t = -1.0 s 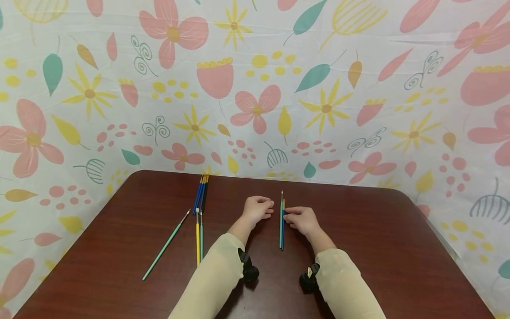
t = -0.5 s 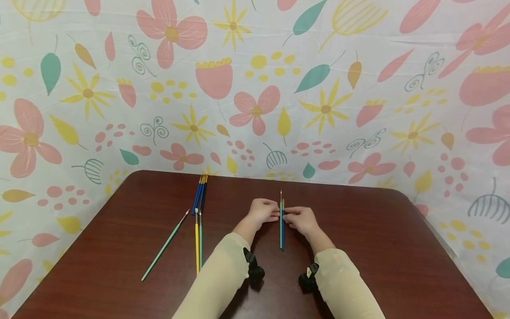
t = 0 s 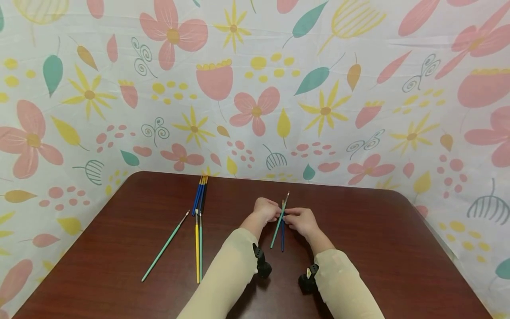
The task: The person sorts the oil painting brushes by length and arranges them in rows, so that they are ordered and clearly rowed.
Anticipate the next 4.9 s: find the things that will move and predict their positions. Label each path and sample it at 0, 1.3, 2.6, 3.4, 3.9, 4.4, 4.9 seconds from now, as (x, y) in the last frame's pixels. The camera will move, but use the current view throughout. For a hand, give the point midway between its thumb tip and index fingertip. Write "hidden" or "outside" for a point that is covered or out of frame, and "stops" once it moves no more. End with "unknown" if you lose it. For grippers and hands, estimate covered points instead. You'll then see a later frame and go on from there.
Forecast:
long green paintbrush: (280, 220) (277, 217) (235, 213) (185, 216) (167, 234) (171, 243) (180, 249)
long green paintbrush: (166, 245) (166, 245) (166, 245) (166, 245) (166, 245) (171, 249) (180, 258)
left hand: (289, 208) (288, 206) (245, 200) (196, 202) (180, 222) (185, 230) (191, 236)

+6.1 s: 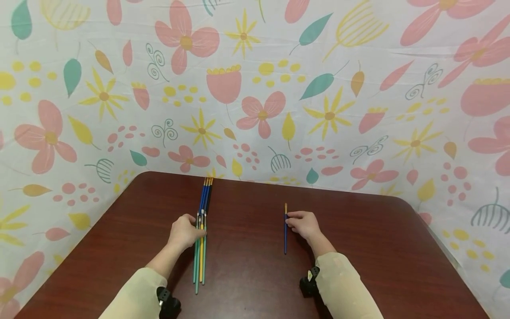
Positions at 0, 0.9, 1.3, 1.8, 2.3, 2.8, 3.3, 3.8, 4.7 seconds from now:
short blue paintbrush: (285, 229) (285, 228) (285, 227) (287, 226) (287, 224) (280, 219) (268, 213) (252, 207) (229, 198)
right hand: (296, 217) (293, 217) (293, 216) (294, 215) (294, 213) (288, 208) (275, 201) (260, 195) (238, 187)

